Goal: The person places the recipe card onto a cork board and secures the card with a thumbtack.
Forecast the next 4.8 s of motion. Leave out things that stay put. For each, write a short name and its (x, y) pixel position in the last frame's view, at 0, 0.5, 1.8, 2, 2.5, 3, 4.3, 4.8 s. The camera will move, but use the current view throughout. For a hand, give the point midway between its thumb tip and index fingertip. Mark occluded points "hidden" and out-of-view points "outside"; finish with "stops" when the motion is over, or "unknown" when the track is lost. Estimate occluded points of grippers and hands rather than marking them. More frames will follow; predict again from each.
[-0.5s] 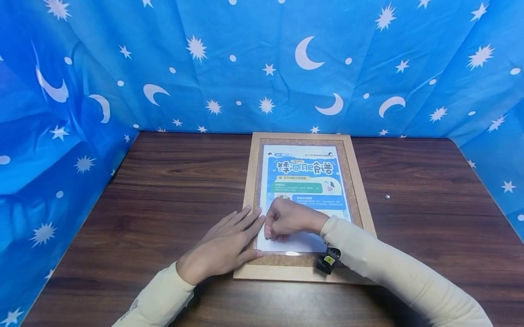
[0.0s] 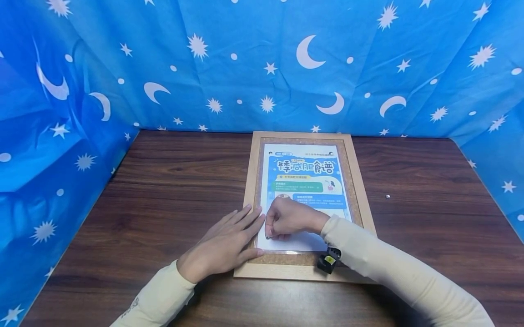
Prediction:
right hand: (261, 232) (259, 233) (261, 232) (262, 229) (260, 231) (271, 222) (377, 193) (374, 195)

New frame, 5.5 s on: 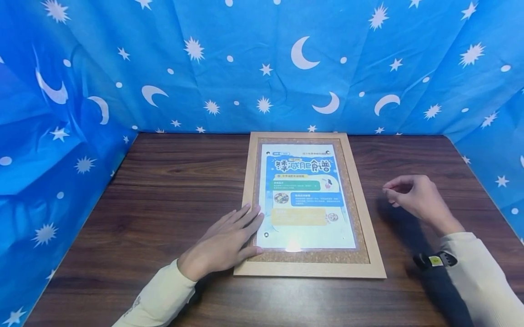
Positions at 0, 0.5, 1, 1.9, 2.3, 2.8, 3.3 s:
small metal thumbtack: (385, 189) (370, 204) (360, 215) (347, 234) (343, 236) (343, 235) hidden
right hand: (370, 191) (357, 205) (347, 218) (335, 234) (330, 236) (331, 235) unknown

